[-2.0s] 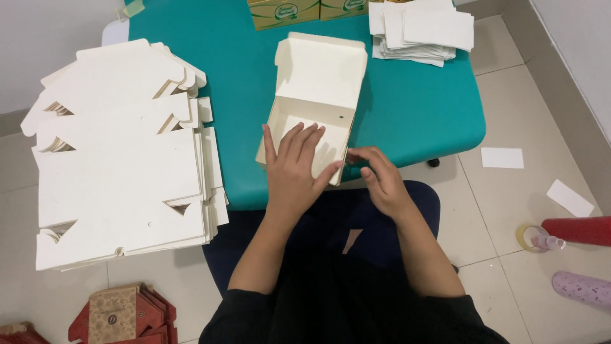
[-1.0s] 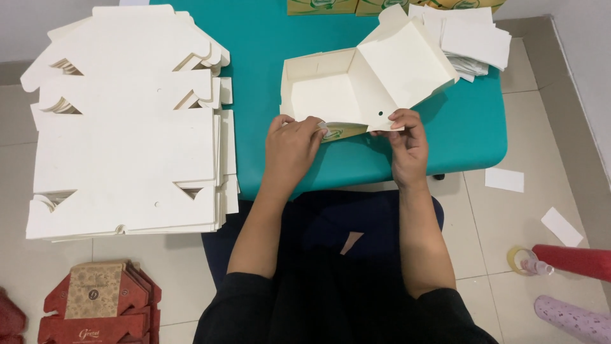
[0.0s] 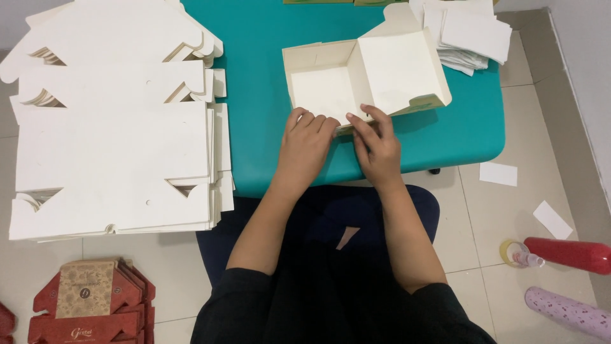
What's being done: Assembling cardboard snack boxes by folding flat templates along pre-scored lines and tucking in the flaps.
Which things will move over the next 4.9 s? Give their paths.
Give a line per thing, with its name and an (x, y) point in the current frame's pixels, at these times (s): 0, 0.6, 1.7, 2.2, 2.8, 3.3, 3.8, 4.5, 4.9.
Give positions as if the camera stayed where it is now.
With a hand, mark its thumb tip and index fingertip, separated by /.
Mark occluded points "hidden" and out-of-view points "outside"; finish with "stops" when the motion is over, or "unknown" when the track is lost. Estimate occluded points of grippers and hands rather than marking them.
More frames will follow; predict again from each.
left hand: (336, 128)/(336, 125) (317, 125)/(319, 113) (331, 131)/(334, 127) (329, 128)/(334, 123) (326, 125)/(327, 122) (329, 125)/(331, 124) (326, 126)/(327, 124) (332, 126)/(331, 128) (340, 137)/(336, 129)
right hand: (357, 127)/(346, 114) (349, 130)/(342, 117) (363, 128)/(352, 112) (360, 126)/(353, 109) (362, 127)/(355, 118) (358, 126)/(353, 116) (361, 127)/(355, 118) (361, 128)/(353, 117) (335, 146)/(338, 128)

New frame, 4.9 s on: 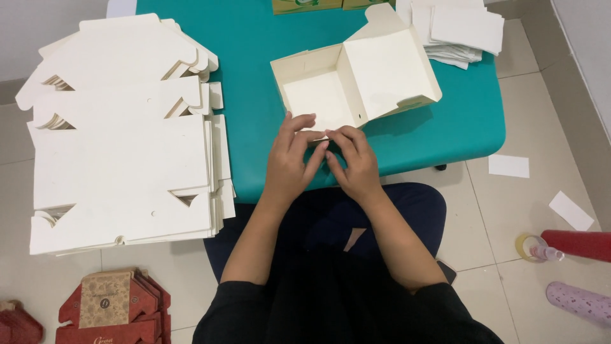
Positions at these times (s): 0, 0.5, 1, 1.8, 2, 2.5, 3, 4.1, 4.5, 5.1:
yellow and white cardboard snack box: (350, 80) (323, 99) (306, 91) (306, 89) (306, 89) (306, 89) (300, 91) (324, 110) (328, 117) (326, 118)
white paper liner sheet: (467, 28) (467, 28) (467, 28) (465, 30) (464, 30) (481, 23) (306, 130) (323, 138) stops
left hand: (329, 142)/(324, 134) (292, 139)/(279, 110) (277, 132)/(255, 100) (269, 122)/(258, 100) (269, 122)/(258, 100) (269, 122)/(254, 98) (281, 135)/(249, 97) (285, 132)/(268, 93) (268, 137)/(259, 88) (291, 116)/(277, 79)
right hand: (326, 151)/(327, 133) (375, 131)/(373, 133) (432, 60)/(436, 39) (434, 48)/(448, 28) (436, 46)/(440, 39) (460, 32)/(462, 27) (296, 130)/(294, 128) (376, 88)/(368, 65) (372, 98)/(362, 67) (370, 103)/(362, 67)

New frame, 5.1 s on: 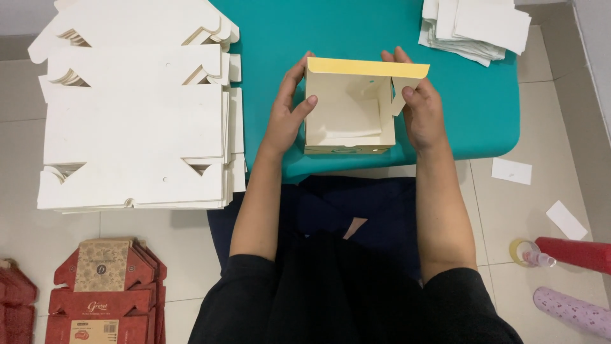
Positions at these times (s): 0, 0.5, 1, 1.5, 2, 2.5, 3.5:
left hand: (318, 98)/(308, 60) (317, 107)/(312, 66) (317, 109)/(312, 66) (319, 122)/(312, 72) (343, 145)/(316, 88) (321, 150)/(312, 130) (329, 173)/(322, 140)
right hand: (401, 92)/(396, 56) (402, 94)/(395, 56) (407, 89)/(394, 56) (387, 105)/(395, 70) (384, 115)/(397, 78) (412, 144)/(413, 118) (394, 154)/(392, 131)

